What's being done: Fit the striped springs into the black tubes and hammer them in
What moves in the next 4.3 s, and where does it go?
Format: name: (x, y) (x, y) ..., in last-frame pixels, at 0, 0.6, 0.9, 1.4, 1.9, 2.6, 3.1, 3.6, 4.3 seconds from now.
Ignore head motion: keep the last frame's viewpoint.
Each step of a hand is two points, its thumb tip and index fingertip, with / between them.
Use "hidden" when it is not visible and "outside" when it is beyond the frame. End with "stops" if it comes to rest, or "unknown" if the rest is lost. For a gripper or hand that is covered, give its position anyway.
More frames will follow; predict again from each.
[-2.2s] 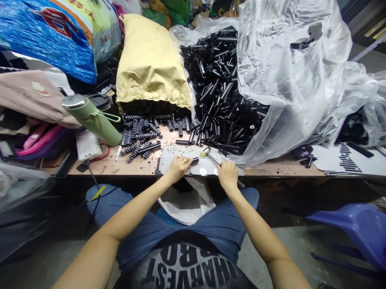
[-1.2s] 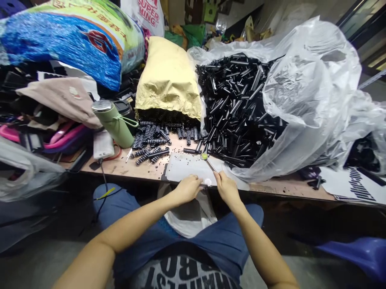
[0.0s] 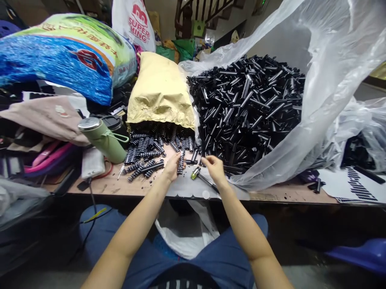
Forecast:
small hammer with yellow-green head and black grip: (207, 182) (207, 182) (207, 182) (207, 182) (207, 182) (204, 196) (215, 183) (211, 181) hidden
striped spring: (181, 163) (174, 175) (179, 179) (183, 185) hidden hidden (192, 211) hidden hidden
black tube: (202, 160) (199, 190) (194, 183) (187, 182) (192, 182) (186, 185) (192, 209) hidden hidden
left hand: (183, 152)/(184, 153) (180, 162)/(182, 163) (183, 164)/(188, 164) (188, 166)/(191, 172) (190, 184)/(195, 178) (200, 194)/(198, 179) (191, 177)/(190, 172) (175, 144)/(172, 140) (160, 167)/(161, 164)
right hand: (203, 158)/(202, 161) (193, 204)/(196, 174) (190, 201)/(198, 165) (182, 201)/(189, 166) (201, 184)/(205, 173) (202, 195)/(202, 198) (214, 183)/(218, 187) (202, 175)/(205, 175) (168, 157)/(167, 154)

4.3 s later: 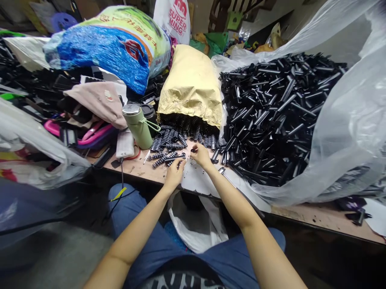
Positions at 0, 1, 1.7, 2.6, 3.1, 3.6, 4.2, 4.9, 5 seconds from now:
small hammer with yellow-green head and black grip: hidden (238, 189) (238, 189) (238, 189) (238, 189) (238, 189) (238, 189) (237, 200) (241, 197)
striped spring: (180, 164) (177, 161) (194, 165) (191, 160) (199, 168) (204, 173) hidden hidden hidden
black tube: hidden hidden hidden (204, 158) (206, 171) (208, 169) (210, 175) (209, 179) (209, 181)
left hand: (184, 161)/(185, 158) (181, 157)/(181, 157) (199, 165)/(201, 158) (199, 160)/(196, 157) (203, 157)/(204, 154) (208, 158)/(209, 159) (208, 180)/(211, 171) (208, 184)/(214, 179) (213, 191)/(215, 179)
right hand: (191, 153)/(190, 150) (185, 155)/(182, 154) (203, 163)/(199, 160) (204, 161)/(204, 159) (200, 187)/(208, 152) (200, 188)/(209, 155) (210, 183)/(214, 168) (239, 205)/(238, 209) (240, 205)/(236, 207)

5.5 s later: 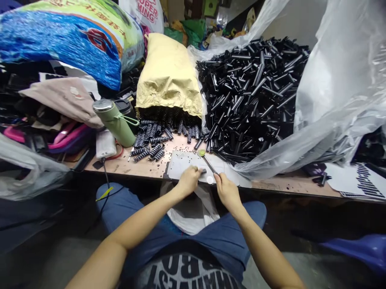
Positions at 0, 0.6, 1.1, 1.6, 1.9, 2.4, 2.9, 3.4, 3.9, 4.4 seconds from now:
small hammer with yellow-green head and black grip: (213, 170) (223, 171) (223, 171) (223, 171) (223, 171) (223, 171) (221, 170) (209, 168) (217, 168) (216, 159)
striped spring: hidden hidden (188, 156) (184, 159) (190, 164) (188, 168) (191, 177) (194, 187) (197, 196) hidden
black tube: hidden hidden (194, 150) (207, 176) (196, 166) (191, 165) (194, 166) (189, 166) (197, 193) hidden
left hand: (199, 178)/(202, 173) (192, 132)/(193, 132) (197, 145)/(193, 146) (187, 147)/(190, 145) (192, 151)/(196, 151) (193, 153)/(195, 155) (189, 169)/(196, 164) (200, 177)/(198, 163) (190, 162)/(191, 161) (172, 140)/(172, 142)
right hand: (215, 176)/(217, 181) (215, 146)/(215, 146) (196, 158)/(196, 151) (202, 189)/(205, 161) (194, 184)/(200, 150) (187, 178)/(194, 151) (219, 172)/(220, 171) (207, 175)/(204, 178) (218, 171)/(219, 176) (203, 150)/(204, 151)

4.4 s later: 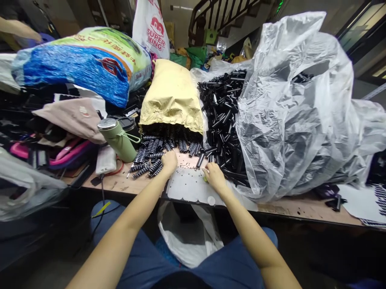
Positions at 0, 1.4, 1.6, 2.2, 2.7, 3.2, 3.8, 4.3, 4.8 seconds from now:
small hammer with yellow-green head and black grip: (216, 181) (232, 208) (232, 208) (232, 208) (232, 208) (232, 208) (232, 208) (232, 208) (233, 198)
striped spring: hidden (180, 165) (182, 164) (183, 168) (184, 173) (186, 185) (188, 189) (190, 190) hidden
black tube: hidden hidden hidden (191, 172) (192, 184) (197, 188) (193, 185) (194, 187) (197, 187)
left hand: (172, 156)/(172, 158) (188, 164)/(186, 160) (192, 166)/(190, 159) (194, 171)/(191, 170) (194, 175)/(189, 174) (191, 170)/(196, 169) (195, 171)/(197, 175) (197, 176)/(199, 176) (193, 189)/(199, 184)
right hand: (203, 168)/(204, 169) (209, 155)/(209, 157) (207, 161)/(206, 159) (190, 173)/(191, 153) (188, 199)/(191, 168) (192, 204)/(201, 170) (186, 203)/(195, 169) (187, 201)/(197, 173) (230, 196)/(234, 193)

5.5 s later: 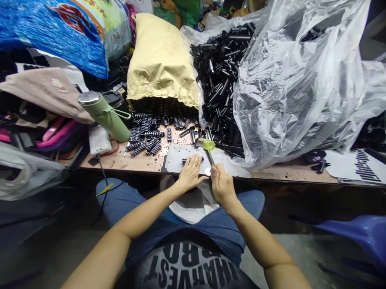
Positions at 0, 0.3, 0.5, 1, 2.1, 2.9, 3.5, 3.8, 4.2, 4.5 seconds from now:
small hammer with yellow-green head and black grip: (212, 163) (203, 167) (224, 165) (235, 159) (235, 159) (235, 159) (226, 165) (220, 172) (201, 180) (224, 162)
black tube: (192, 161) (189, 159) (201, 177) hidden hidden hidden hidden hidden hidden hidden
striped spring: hidden hidden hidden hidden (183, 144) hidden hidden hidden hidden (191, 194)
black tube: hidden hidden hidden (209, 149) (207, 158) (195, 158) (199, 160) (198, 160) (195, 176) (191, 192)
left hand: (203, 174)/(201, 158) (196, 166)/(199, 158) (201, 169)/(201, 169) (206, 153)/(204, 158) (183, 128)/(187, 129) (199, 151)/(199, 146) (195, 162)/(200, 157) (199, 165)/(202, 157) (204, 168)/(204, 158) (201, 153)/(197, 155)
right hand: (209, 168)/(208, 173) (205, 169)/(207, 174) (223, 165)/(226, 170) (206, 163)/(215, 142) (201, 170)/(211, 144) (190, 168)/(196, 144) (224, 169)/(225, 170) (219, 175)/(220, 178) (201, 180)/(203, 179) (223, 166)/(226, 170)

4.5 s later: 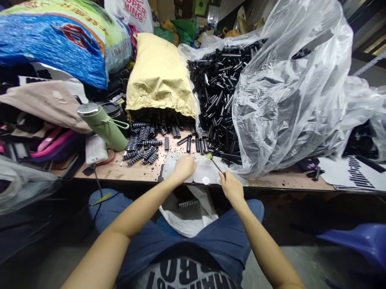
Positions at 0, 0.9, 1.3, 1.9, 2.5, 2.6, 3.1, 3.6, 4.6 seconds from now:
black tube: hidden (184, 162) (177, 165) (190, 165) (193, 170) (194, 170) (194, 172) (186, 168) (194, 168)
striped spring: hidden hidden hidden (187, 157) (179, 156) (180, 158) (172, 160) hidden hidden
left hand: (198, 162)/(194, 163) (183, 151)/(185, 153) (177, 129)/(174, 122) (192, 158)/(190, 156) (184, 155)/(185, 151) (184, 159)/(184, 152) (175, 154)/(174, 151) unknown
right hand: (219, 175)/(223, 178) (184, 166)/(188, 153) (184, 166)/(183, 161) (193, 153)/(193, 155) (186, 182)/(192, 158) (186, 183)/(192, 159) (187, 185)/(192, 159) (181, 187)/(187, 151) (203, 175)/(209, 163)

